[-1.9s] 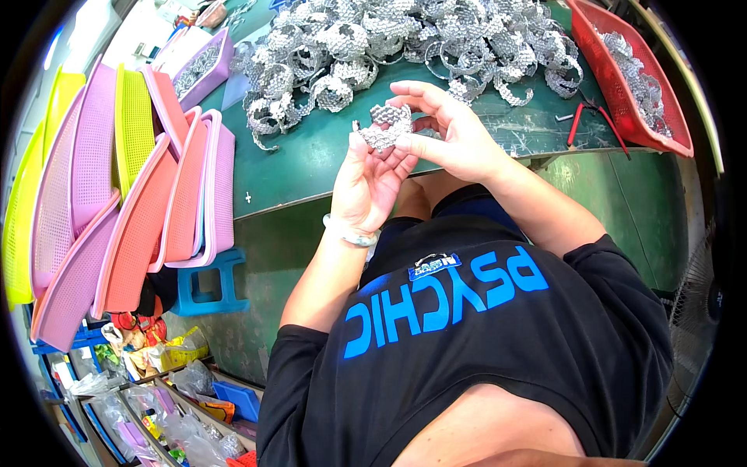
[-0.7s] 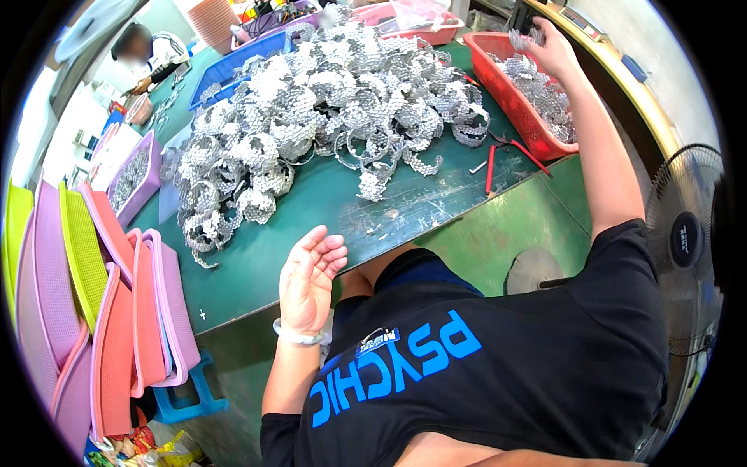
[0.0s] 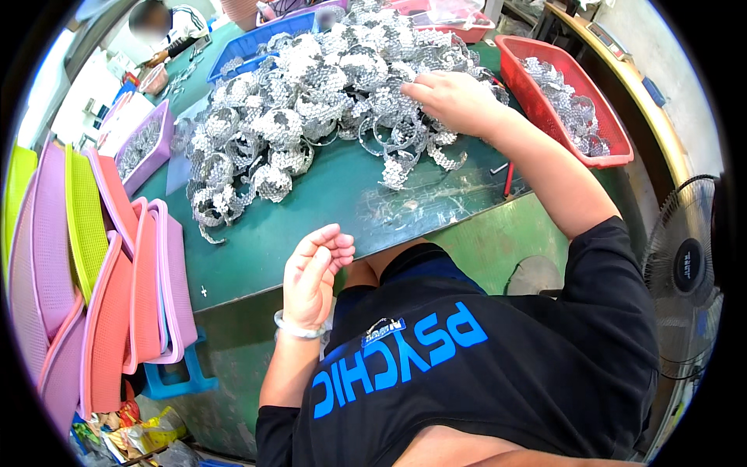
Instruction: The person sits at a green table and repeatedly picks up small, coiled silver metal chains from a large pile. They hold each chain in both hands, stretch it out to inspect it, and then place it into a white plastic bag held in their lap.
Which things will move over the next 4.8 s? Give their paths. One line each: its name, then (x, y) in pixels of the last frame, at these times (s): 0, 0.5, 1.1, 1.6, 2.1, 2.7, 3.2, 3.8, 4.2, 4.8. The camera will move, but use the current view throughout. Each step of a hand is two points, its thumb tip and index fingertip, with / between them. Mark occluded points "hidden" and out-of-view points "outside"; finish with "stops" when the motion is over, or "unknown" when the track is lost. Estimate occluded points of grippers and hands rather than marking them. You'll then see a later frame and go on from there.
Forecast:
silver honeycomb metal cuff: hidden hidden (290, 56) (308, 28) (312, 13) (286, 198) (306, 221) (312, 223) stops
left hand: (322, 248)/(334, 228) (328, 246)/(339, 228) (318, 253)/(328, 234) (311, 255)/(322, 235) (318, 254)/(328, 234) (277, 210)/(281, 183) (333, 247)/(282, 191) (336, 249)/(290, 195) (327, 250)/(289, 199) (326, 248)/(282, 199)
right hand: (427, 106)/(408, 90) (351, 59)/(325, 39) (304, 53)/(284, 47) (303, 24)/(292, 15) (301, 6)/outside (318, 216)/(299, 193) (332, 233)/(305, 177) (333, 239)/(306, 187) (339, 247)/(309, 186) (338, 248)/(309, 184)

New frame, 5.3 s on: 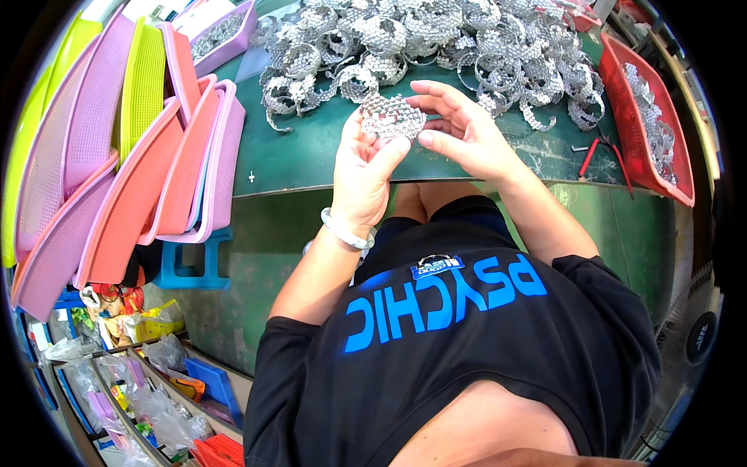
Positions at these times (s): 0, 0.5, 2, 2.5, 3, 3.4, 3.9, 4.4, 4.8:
left hand: (400, 138)/(386, 103) (394, 134)/(387, 107) (348, 123)/(386, 110) (346, 128)/(391, 124) (348, 128)/(403, 128) (370, 136)/(363, 119) (360, 130)/(365, 117) (343, 119)/(358, 110) (378, 120)/(377, 105)
right hand: (422, 138)/(412, 86) (419, 134)/(408, 90) (414, 136)/(413, 89) (412, 124)/(400, 84) (403, 138)/(391, 89) (397, 142)/(396, 89) (403, 142)/(402, 88) (405, 138)/(398, 93) (400, 134)/(394, 114)

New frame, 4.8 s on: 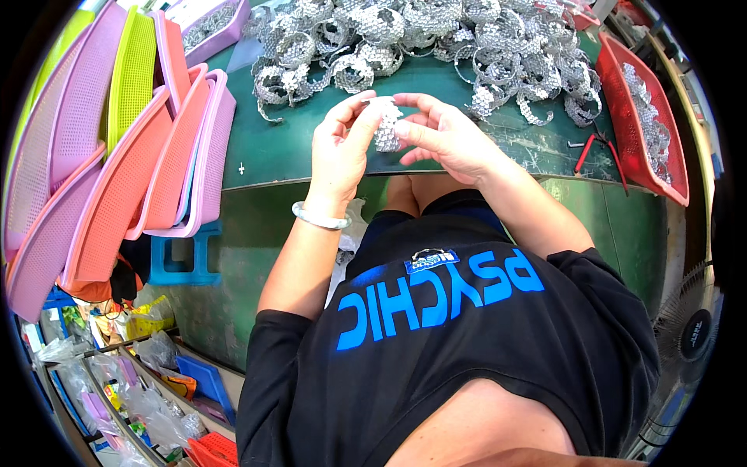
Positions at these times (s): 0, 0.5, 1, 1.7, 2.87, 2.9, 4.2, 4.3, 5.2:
silver honeycomb metal cuff: (385, 124) (392, 111) (396, 102) (400, 96) (375, 104) (374, 104) (351, 114) (350, 116) (310, 250)
left hand: (374, 110)/(373, 95) (335, 111)/(357, 100) (356, 121)/(361, 114) (375, 129)/(371, 114) (381, 124)/(359, 99) (381, 124)/(358, 99) (354, 136)/(351, 90) (350, 136)/(352, 90) (324, 257)/(306, 248)
right hand: (397, 124)/(390, 104) (408, 114)/(391, 101) (409, 112)/(398, 84) (398, 123)/(410, 68) (399, 149)/(396, 89) (398, 150)/(395, 90) (389, 182)/(372, 155) (389, 183)/(371, 159) (404, 164)/(385, 149)

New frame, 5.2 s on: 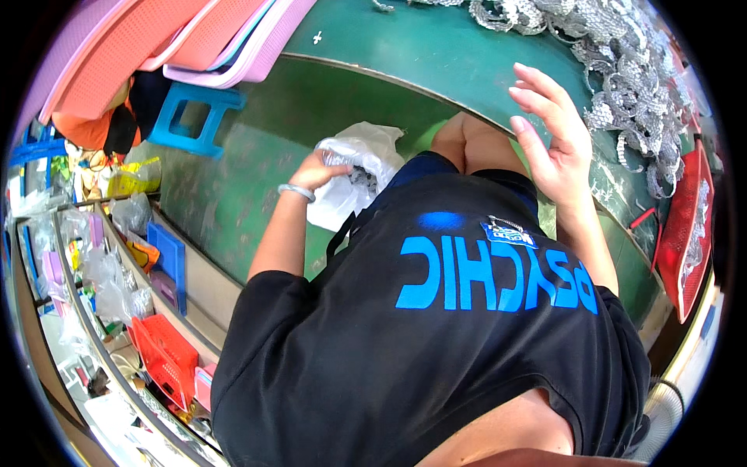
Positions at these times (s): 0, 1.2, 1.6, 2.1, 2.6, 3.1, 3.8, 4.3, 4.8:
silver honeycomb metal cuff: hidden hidden outside hidden (534, 0) (517, 39) (516, 44) (516, 49) (520, 59)
left hand: (351, 170)/(332, 154) (432, 163)/(437, 130) (425, 149)/(433, 116) (430, 141)/(438, 109) (506, 44)/outside (518, 83)/outside (525, 83)/(496, 10) (527, 88)/(494, 15) (519, 100)/(512, 20)
right hand: (518, 121)/(512, 95) outside outside unknown

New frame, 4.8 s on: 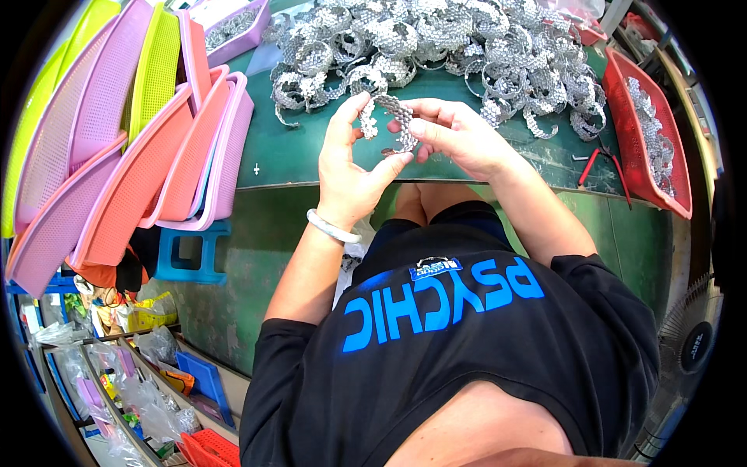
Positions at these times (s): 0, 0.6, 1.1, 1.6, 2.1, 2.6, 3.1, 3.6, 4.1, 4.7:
silver honeycomb metal cuff: (389, 123) (395, 126) (398, 125) (393, 129) (391, 128) (391, 132) (393, 133) (389, 127) (381, 121) (367, 119)
left hand: (405, 155)/(366, 97) (394, 155)/(375, 96) (410, 171)/(350, 97) (403, 169)/(314, 95) (406, 166)/(309, 94) (410, 159)/(327, 95) (414, 158)/(343, 97) (392, 147)/(347, 113) (356, 133)/(351, 118) (334, 128)/(337, 117)
right hand: (409, 128)/(390, 115) (408, 116)/(395, 109) (409, 127)/(403, 96) (409, 160)/(409, 80) (415, 158)/(413, 77) (420, 148)/(399, 91) (423, 148)/(400, 94) (421, 143)/(406, 91) (418, 146)/(407, 92) (417, 165)/(401, 112)

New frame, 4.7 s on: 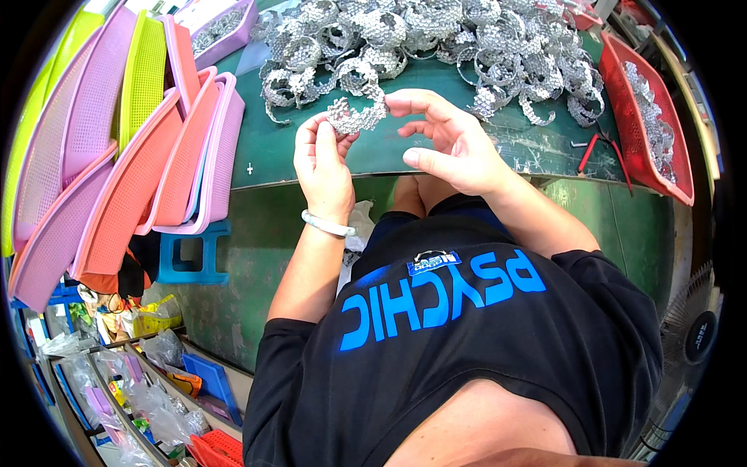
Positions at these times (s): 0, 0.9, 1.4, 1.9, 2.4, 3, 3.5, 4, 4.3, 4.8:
silver honeycomb metal cuff: (357, 112) (350, 114) (349, 119) (337, 124) (380, 146) (388, 136) (387, 128) (394, 131) stops
left hand: (324, 123)/(326, 112) (354, 127)/(346, 109) (325, 128)/(360, 107) (294, 133)/(360, 107) (352, 121)/(386, 144) (340, 118)/(369, 116) (400, 154)/(371, 110) (409, 172)/(372, 102) (408, 173)/(377, 104) (405, 170)/(366, 98)
right hand: (410, 157)/(391, 104) (400, 189)/(374, 151) (406, 186)/(377, 157) (410, 165)/(386, 142) (386, 135)/(362, 102) (400, 154)/(380, 97) (404, 160)/(388, 98) (405, 136)/(390, 88) (403, 137)/(389, 98) (406, 143)/(393, 92)

